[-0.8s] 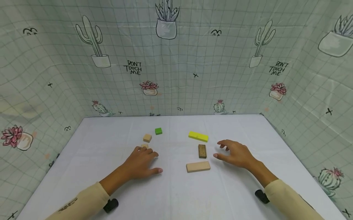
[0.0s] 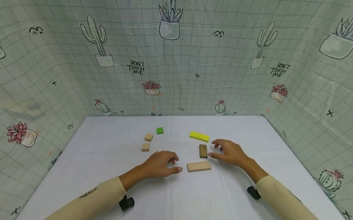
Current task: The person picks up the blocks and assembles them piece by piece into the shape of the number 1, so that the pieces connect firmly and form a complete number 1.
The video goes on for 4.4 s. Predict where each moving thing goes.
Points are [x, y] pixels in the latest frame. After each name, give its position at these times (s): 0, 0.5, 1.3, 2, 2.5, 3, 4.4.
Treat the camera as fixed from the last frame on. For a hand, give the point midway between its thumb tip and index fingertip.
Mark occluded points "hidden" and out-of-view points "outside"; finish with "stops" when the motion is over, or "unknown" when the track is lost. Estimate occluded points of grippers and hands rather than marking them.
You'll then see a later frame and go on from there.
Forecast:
left hand: [181, 164] [189, 166] [194, 168] stops
right hand: [211, 149] [209, 149] [206, 149] [205, 151] stops

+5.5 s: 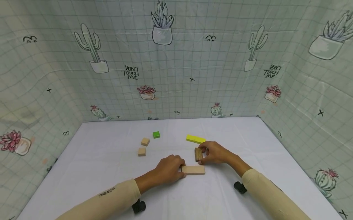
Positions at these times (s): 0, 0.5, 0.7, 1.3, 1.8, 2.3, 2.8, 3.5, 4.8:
long pale wooden block: [193, 170] [189, 170] [188, 171] [185, 171] [181, 172] [179, 174] [176, 174] [173, 175] [168, 179]
dark brown wooden block: [199, 154] [197, 154] [196, 155] [192, 154] [190, 155] [189, 156] [188, 156] [187, 156] [184, 157]
left hand: [187, 170] [182, 171] [181, 171] [178, 172] [175, 173] [172, 175] [169, 175] [166, 176] [161, 179]
right hand: [200, 155] [198, 155] [197, 155] [193, 155] [191, 156] [190, 156] [189, 156] [188, 157] [186, 157]

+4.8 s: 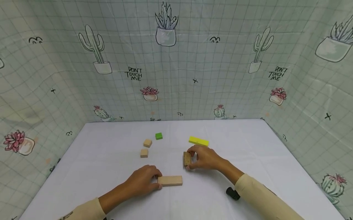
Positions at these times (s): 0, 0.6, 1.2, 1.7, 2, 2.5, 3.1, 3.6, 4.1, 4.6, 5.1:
dark brown wooden block: [187, 159] [185, 158] [184, 159] [183, 159] [181, 160] [178, 161] [175, 162] [173, 164] [172, 165] stops
right hand: [188, 160] [187, 159] [186, 159] [185, 159] [182, 160] [179, 161] [177, 163] [174, 164] [173, 165] stops

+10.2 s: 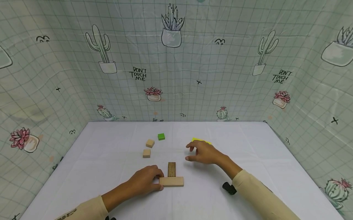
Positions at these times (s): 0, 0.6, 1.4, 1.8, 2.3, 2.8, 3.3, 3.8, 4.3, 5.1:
right hand: [188, 152] [193, 148] [201, 145] [202, 144] [206, 143] [208, 143] [208, 143] [205, 146] [202, 147] [200, 145]

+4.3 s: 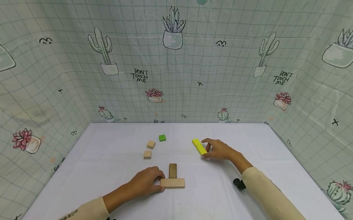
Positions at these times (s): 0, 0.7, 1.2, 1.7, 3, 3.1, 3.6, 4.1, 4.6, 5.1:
long yellow block: [200, 147] [199, 147] [199, 147] [199, 147] [199, 149] [198, 149] [198, 149] [196, 149] [193, 150] [191, 151]
right hand: [203, 149] [201, 146] [201, 145] [200, 147] [200, 149] [200, 149] [199, 148] [197, 148] [194, 149] [192, 151]

